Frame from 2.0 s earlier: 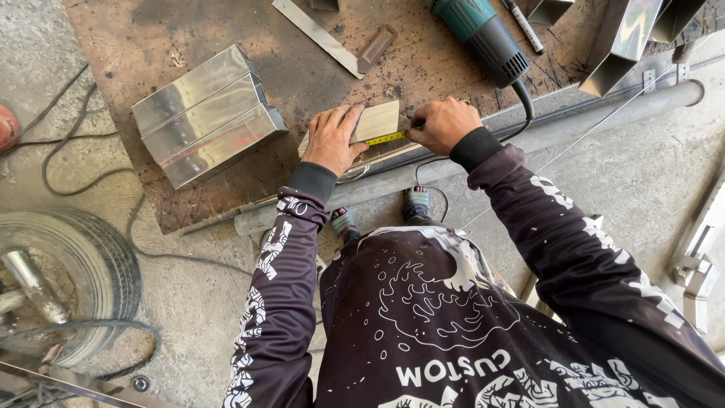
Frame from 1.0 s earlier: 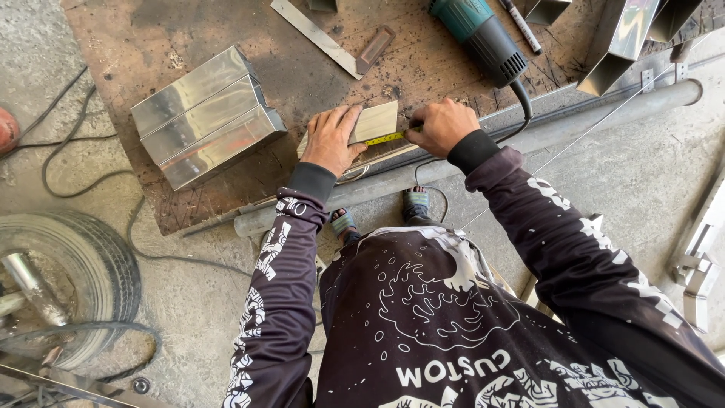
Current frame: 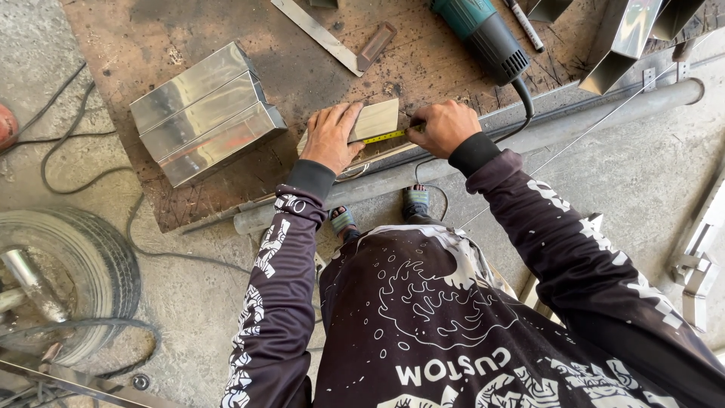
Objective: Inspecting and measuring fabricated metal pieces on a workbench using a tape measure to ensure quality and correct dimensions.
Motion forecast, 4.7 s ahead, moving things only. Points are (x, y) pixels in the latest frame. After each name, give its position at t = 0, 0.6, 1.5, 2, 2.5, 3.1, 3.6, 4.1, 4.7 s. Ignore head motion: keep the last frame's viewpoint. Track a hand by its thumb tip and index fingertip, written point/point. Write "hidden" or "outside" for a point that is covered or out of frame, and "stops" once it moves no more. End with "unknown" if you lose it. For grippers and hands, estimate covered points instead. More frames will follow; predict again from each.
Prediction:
left hand: (362, 147)/(358, 104) (362, 147)/(357, 105) (362, 147)/(357, 104) (363, 146)/(357, 104) (362, 146)/(358, 104) (360, 250)/(364, 227) (338, 322)/(350, 287) (357, 332)/(351, 285) (356, 328)/(351, 285)

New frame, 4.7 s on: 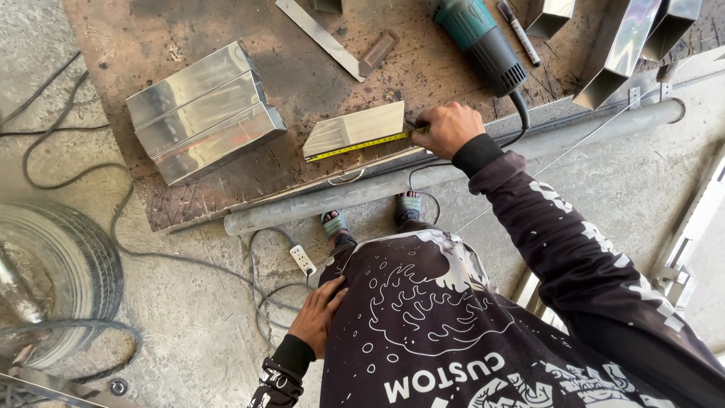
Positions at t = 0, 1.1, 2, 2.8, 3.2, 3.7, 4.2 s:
tape measure with yellow blade: (417, 129) (418, 130) (418, 129) (420, 125) (421, 101) (414, 110) (417, 114)
left hand: (349, 332)/(346, 288) (350, 334)/(347, 289) (351, 333)/(347, 289) (353, 335)/(349, 289) (352, 331)/(349, 289) (323, 313)/(328, 269) (372, 155)/(365, 105)
right hand: (410, 131)/(418, 124) (410, 132)/(418, 124) (413, 130)/(421, 127) (413, 125)/(423, 121) (412, 105)/(423, 98) (405, 112)/(417, 108) (408, 120)/(420, 116)

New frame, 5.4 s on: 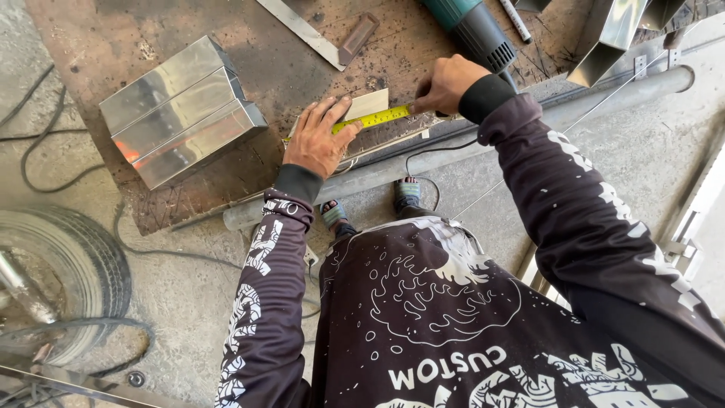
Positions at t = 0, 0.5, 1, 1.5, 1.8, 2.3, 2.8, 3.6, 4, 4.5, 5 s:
tape measure with yellow blade: (417, 104) (447, 96) (448, 96) (449, 96) (448, 96) (448, 96) (449, 96) (412, 79) (409, 71) stops
left hand: (346, 136)/(357, 125) (351, 133)/(356, 125) (350, 134)/(354, 126) (350, 135)/(353, 127) (350, 135)/(352, 128) (351, 135)/(353, 127) (353, 130)/(353, 128) (310, 114)/(295, 92) (299, 113)/(273, 95) (295, 118)/(260, 103) (327, 146)/(258, 115)
right hand: (411, 111)/(419, 109) (441, 101)/(446, 100) (442, 99)/(445, 97) (444, 97)/(446, 98) (445, 97)/(446, 99) (444, 99)/(446, 97) (442, 99)/(445, 100) (404, 83)/(411, 83) (402, 70)/(409, 70) stops

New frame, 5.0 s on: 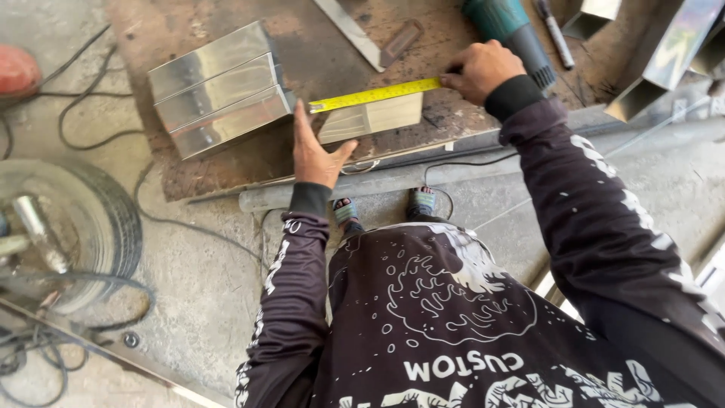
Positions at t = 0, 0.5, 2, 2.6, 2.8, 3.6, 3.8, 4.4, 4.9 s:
steel try square with brown handle: (365, 46) (365, 46) (340, 15) outside outside (254, 200) (271, 134) (301, 126) (305, 123)
left hand: (355, 142)/(295, 103) (352, 141)/(305, 108) (359, 48)/(361, 57) (323, 23)/(327, 21) (272, 5)/(275, 12) (268, 189)/(245, 166) (308, 188)/(281, 153) (304, 185)/(310, 168) (307, 182)/(312, 167)

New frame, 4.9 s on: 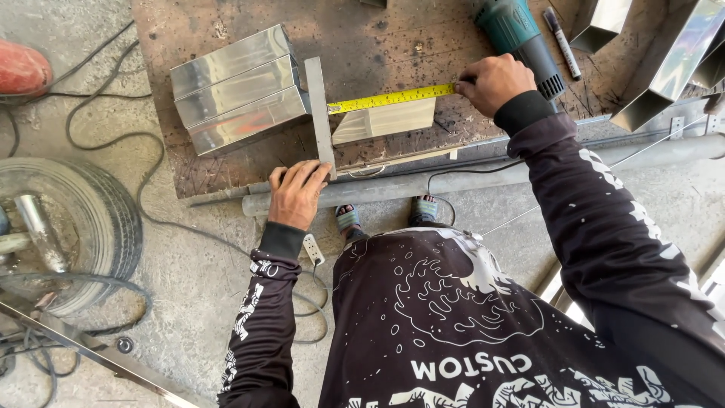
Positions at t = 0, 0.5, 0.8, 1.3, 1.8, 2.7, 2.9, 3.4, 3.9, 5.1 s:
tape measure with yellow blade: (462, 84) (463, 84) (462, 83) (461, 84) (462, 83) (506, 216) (514, 175) (501, 150) (540, 153) (558, 191)
steel try square with brown handle: (321, 122) (321, 123) (320, 122) (320, 122) (320, 121) (386, 37) (398, 42) stops
left hand: (320, 181)/(326, 166) (320, 181)/(327, 167) (321, 181)/(327, 166) (321, 179)/(328, 167) (320, 179)/(328, 166) (377, 79)/(384, 69) (433, 98)/(428, 76) (491, 156)/(470, 148) (410, 108)/(405, 92) (401, 142)/(384, 98)
right hand: (455, 83)/(461, 82) (455, 84)/(461, 83) (456, 84)/(462, 83) (455, 83)/(462, 84) (456, 83)/(462, 83) (506, 202)/(505, 194) (508, 164)/(507, 153) (505, 128)/(503, 118) (520, 157)/(518, 149) (551, 189)/(547, 186)

